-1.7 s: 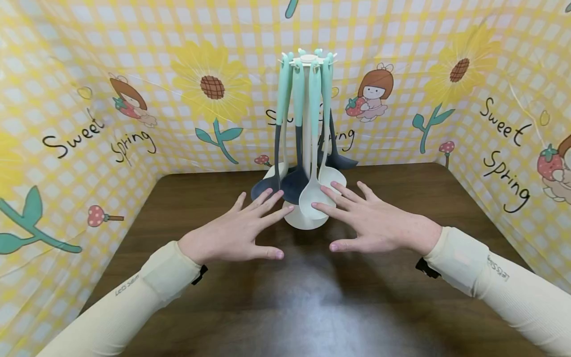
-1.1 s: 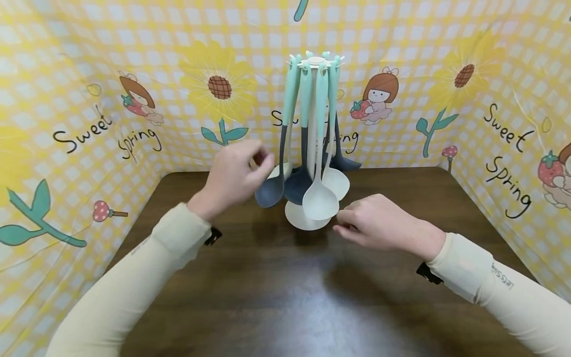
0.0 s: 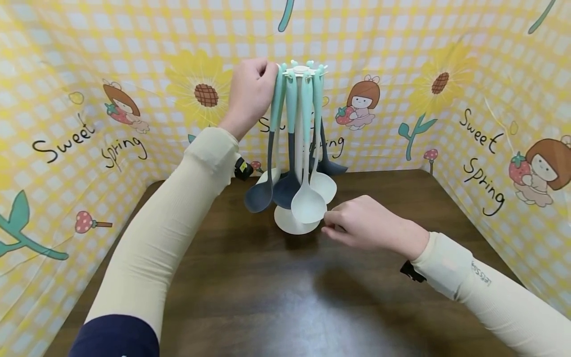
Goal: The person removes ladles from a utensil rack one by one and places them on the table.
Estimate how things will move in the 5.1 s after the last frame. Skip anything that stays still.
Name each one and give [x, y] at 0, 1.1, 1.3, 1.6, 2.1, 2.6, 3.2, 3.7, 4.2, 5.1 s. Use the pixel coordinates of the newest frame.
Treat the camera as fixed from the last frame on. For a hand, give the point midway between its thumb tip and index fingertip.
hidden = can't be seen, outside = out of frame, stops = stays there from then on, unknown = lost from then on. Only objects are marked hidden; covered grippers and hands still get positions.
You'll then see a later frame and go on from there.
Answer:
white ladle with mint handle: [318, 143] [318, 143] [318, 143] [316, 143] [321, 141] [333, 142] [374, 151] [394, 172] [406, 183] [397, 207]
right hand: [321, 229] [313, 165] [308, 163] [307, 161] [312, 158] [324, 162] [360, 166] [383, 178] [395, 189] [388, 207]

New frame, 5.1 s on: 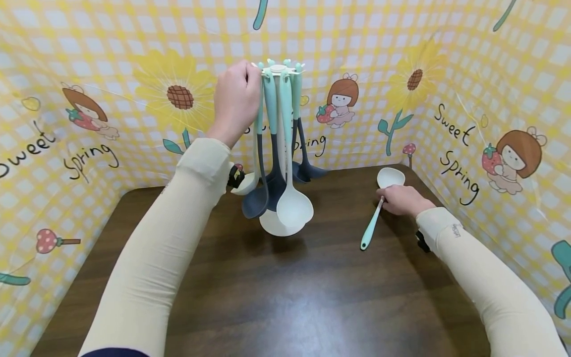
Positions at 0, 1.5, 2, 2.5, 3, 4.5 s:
white ladle with mint handle: [380, 203] [390, 204] [395, 198] [399, 197] [400, 197] [405, 195]
right hand: [371, 203] [380, 219] [390, 214] [394, 210] [395, 210] [297, 189]

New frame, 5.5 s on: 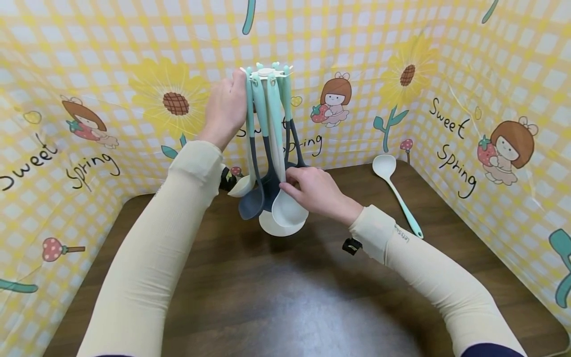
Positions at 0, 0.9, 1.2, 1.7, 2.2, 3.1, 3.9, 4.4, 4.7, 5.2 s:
white ladle with mint handle: [281, 159] [284, 160] [297, 158] [329, 165] [353, 184] [356, 189] [357, 201] [363, 201] [367, 199] [374, 195]
right hand: [274, 186] [276, 184] [282, 182] [313, 181] [337, 185] [345, 189] [345, 198] [350, 210] [356, 208] [360, 200]

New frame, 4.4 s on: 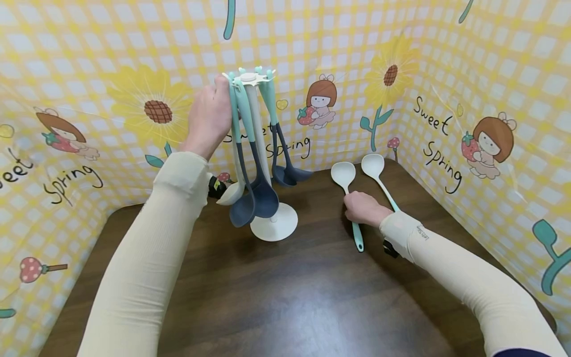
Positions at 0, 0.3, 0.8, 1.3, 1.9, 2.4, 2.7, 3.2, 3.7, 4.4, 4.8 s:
white ladle with mint handle: [350, 203] [354, 201] [361, 196] [365, 196] [358, 186] stops
dark blue ladle with mint handle: [281, 135] [281, 135] [281, 135] [281, 135] [281, 135] [281, 135] [281, 135] [281, 135] [280, 135] [282, 137] [295, 131]
right hand: [340, 210] [346, 208] [350, 200] [350, 198] [328, 189] [287, 171] [272, 162] [271, 157] [265, 162] [271, 166] [282, 160]

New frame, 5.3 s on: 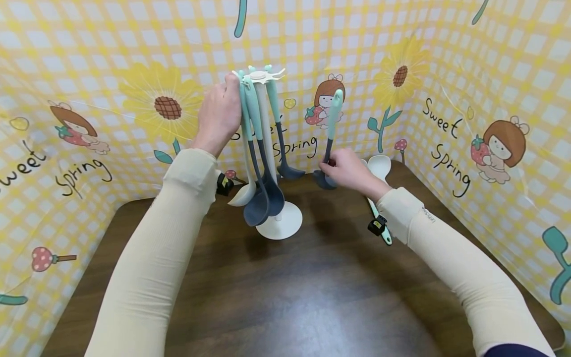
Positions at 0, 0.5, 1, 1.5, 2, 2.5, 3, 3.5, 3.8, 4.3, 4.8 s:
dark blue ladle with mint handle: [329, 145] [339, 175] [341, 190] [343, 200] [344, 207] [341, 207] [344, 204] stops
right hand: [311, 168] [322, 181] [326, 194] [333, 195] [332, 200] [330, 213] [333, 209] [335, 206] [329, 200] [295, 166] [271, 150]

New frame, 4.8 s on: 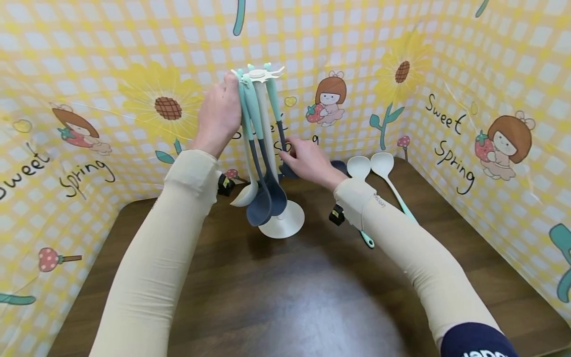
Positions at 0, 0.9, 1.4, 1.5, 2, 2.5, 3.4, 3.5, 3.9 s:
dark blue ladle with mint handle: [281, 132] [297, 113] [309, 155] [310, 164] [319, 193] [325, 201] stops
right hand: [272, 149] [284, 134] [295, 167] [297, 173] [309, 197] [315, 202] [284, 140] [278, 110] [269, 79]

